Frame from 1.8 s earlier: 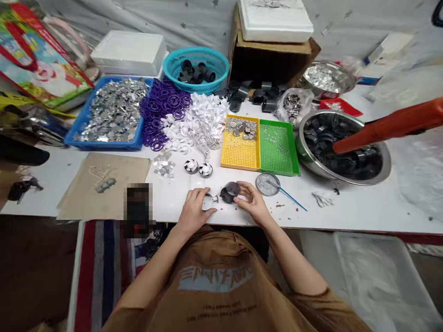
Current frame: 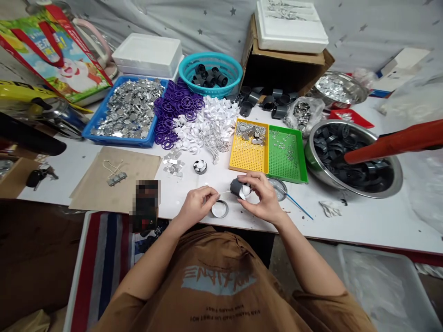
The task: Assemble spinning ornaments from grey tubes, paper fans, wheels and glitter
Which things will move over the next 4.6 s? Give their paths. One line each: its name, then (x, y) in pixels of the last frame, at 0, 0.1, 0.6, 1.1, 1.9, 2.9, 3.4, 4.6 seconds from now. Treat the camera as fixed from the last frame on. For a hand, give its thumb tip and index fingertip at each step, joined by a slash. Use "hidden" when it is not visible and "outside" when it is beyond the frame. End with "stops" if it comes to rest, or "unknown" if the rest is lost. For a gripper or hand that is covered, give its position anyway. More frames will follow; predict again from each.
grey tube with white paper fan: (240, 189) (242, 191) (247, 205) (314, 218) (257, 219) (239, 218) (241, 214) (242, 211)
left hand: (218, 195)/(218, 201) (214, 196)/(213, 201) (230, 190)/(227, 198) (298, 254)/(296, 237) (218, 220)/(217, 194) (225, 220)/(223, 202) (230, 222)/(225, 202) (231, 229)/(229, 204)
right hand: (240, 198)/(238, 180) (241, 200)/(241, 183) (244, 214)/(246, 197) (308, 224)/(320, 205) (251, 227)/(258, 208) (236, 227)/(237, 208) (236, 224)/(239, 205) (243, 220)/(234, 205)

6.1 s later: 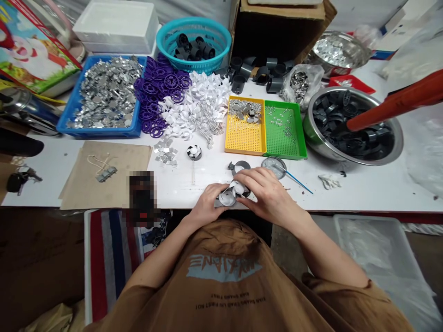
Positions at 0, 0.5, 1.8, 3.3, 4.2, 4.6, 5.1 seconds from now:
grey tube with white paper fan: (239, 189) (257, 186) (252, 197) (238, 201) (234, 202) (235, 198) (254, 189)
left hand: (230, 208)/(230, 186) (221, 191)/(226, 188) (238, 208)/(231, 188) (239, 214)/(234, 190) (237, 212)/(231, 189) (238, 211)/(231, 188) (234, 201)/(226, 187)
right hand: (239, 196)/(233, 179) (254, 198)/(254, 176) (248, 207)/(246, 187) (248, 204)/(242, 195) (236, 210)/(228, 194) (239, 207)/(234, 193) (245, 197)/(247, 176)

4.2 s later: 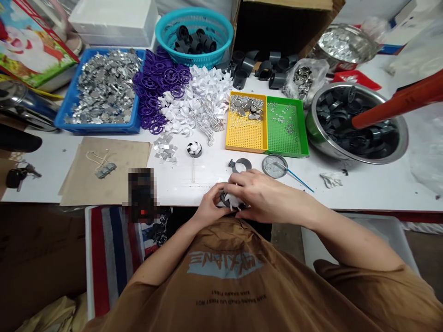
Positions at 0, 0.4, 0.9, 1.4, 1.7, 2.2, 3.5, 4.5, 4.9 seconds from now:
grey ring with side nozzle: (225, 197) (225, 196) (227, 191) (232, 195) (236, 194) (231, 194) (224, 193) (221, 186) (220, 186)
grey tube with white paper fan: (235, 200) (236, 196) (255, 187) (268, 191) (266, 196) (273, 197) (244, 189) (241, 182) (239, 186)
left hand: (237, 209)/(231, 187) (239, 208)/(231, 186) (234, 199)/(226, 184) (228, 190)/(233, 189) (233, 208)/(236, 206) (235, 205)/(236, 184) (237, 197)/(225, 183) (229, 187)/(220, 178) (227, 188)/(219, 178)
right hand: (236, 208)/(229, 192) (239, 205)/(235, 191) (246, 195)/(248, 173) (270, 188)/(263, 181) (274, 189)/(260, 187) (262, 202)/(265, 187) (231, 195)/(239, 180) (228, 184)/(241, 175) (226, 192)/(238, 179)

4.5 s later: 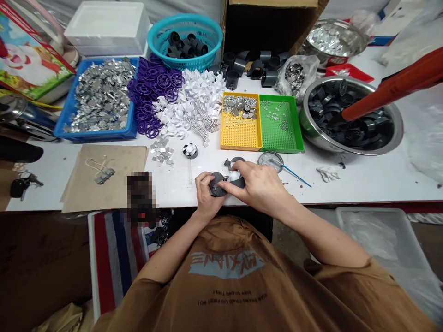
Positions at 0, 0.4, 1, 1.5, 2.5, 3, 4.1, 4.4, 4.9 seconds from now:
grey ring with side nozzle: (217, 185) (216, 186) (213, 186) (215, 189) (220, 193) (232, 191) (229, 188) stops
grey tube with white paper fan: (235, 180) (233, 184) (229, 187) (222, 191) (236, 192) (231, 191) (227, 187) (227, 193) (227, 191)
left hand: (225, 186)/(215, 177) (223, 187)/(213, 178) (221, 188)/(213, 177) (226, 191)/(218, 176) (233, 202)/(230, 182) (238, 203)/(233, 173) (227, 181)/(226, 176) (214, 175)/(223, 172) (223, 198)/(224, 170)
right hand: (222, 183)/(235, 173) (220, 191)/(232, 178) (215, 194)/(225, 185) (218, 201)/(215, 180) (240, 202)/(235, 181) (242, 201)/(239, 183) (240, 201)/(235, 185) (231, 211)/(229, 175) (225, 206)/(231, 170)

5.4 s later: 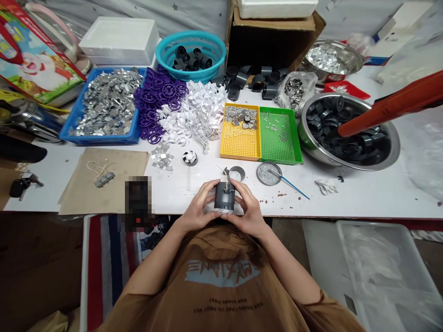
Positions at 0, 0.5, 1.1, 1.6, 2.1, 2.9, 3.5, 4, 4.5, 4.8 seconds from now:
grey ring with side nozzle: (224, 197) (224, 199) (216, 196) (180, 192) (191, 174) stops
grey ring with side nozzle: (237, 173) (237, 173) (237, 173) (237, 173) (237, 173) (232, 183) (230, 190) (229, 195) (233, 196) (232, 199)
grey tube with white paper fan: (224, 200) (224, 199) (216, 196) (179, 194) (191, 174) stops
grey tube with white paper fan: (190, 158) (190, 158) (190, 158) (185, 159) (222, 199) (264, 199) (251, 197) (236, 200) (240, 199) (241, 203)
left hand: (222, 213)/(220, 181) (222, 206)/(219, 187) (215, 205)/(210, 190) (174, 195)/(170, 185) (188, 175)/(182, 170) (237, 193)/(235, 174) (239, 198)/(233, 181) (230, 200)/(235, 186) (231, 203)/(239, 189) (234, 205)/(242, 192)
right hand: (221, 215)/(229, 180) (224, 209)/(229, 185) (216, 203)/(216, 186) (197, 168)/(181, 163) (224, 207)/(218, 192) (258, 207)/(264, 188) (248, 201)/(247, 187) (236, 209)/(231, 187) (243, 208)/(236, 188) (245, 211)/(237, 190)

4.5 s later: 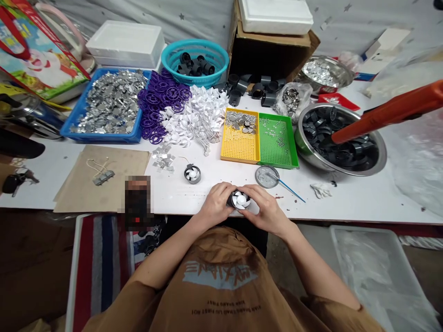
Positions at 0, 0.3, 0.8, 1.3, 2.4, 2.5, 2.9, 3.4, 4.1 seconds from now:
grey tube with white paper fan: (240, 199) (242, 203) (242, 206) (233, 201) (231, 203) (228, 200) (228, 204) (230, 203) (230, 199)
left hand: (231, 203)/(239, 190) (234, 206)/(242, 193) (236, 209)/(241, 198) (246, 209)/(236, 189) (239, 209)/(231, 191) (227, 196)/(222, 185) (223, 200)/(225, 178) (225, 214)/(226, 186) (231, 209)/(227, 191)
right hand: (243, 209)/(237, 188) (245, 211)/(238, 190) (242, 215)/(240, 197) (247, 212)/(236, 199) (243, 217)/(236, 204) (247, 213)/(237, 196) (227, 222)/(233, 184) (225, 218)/(236, 186) (231, 207)/(232, 190)

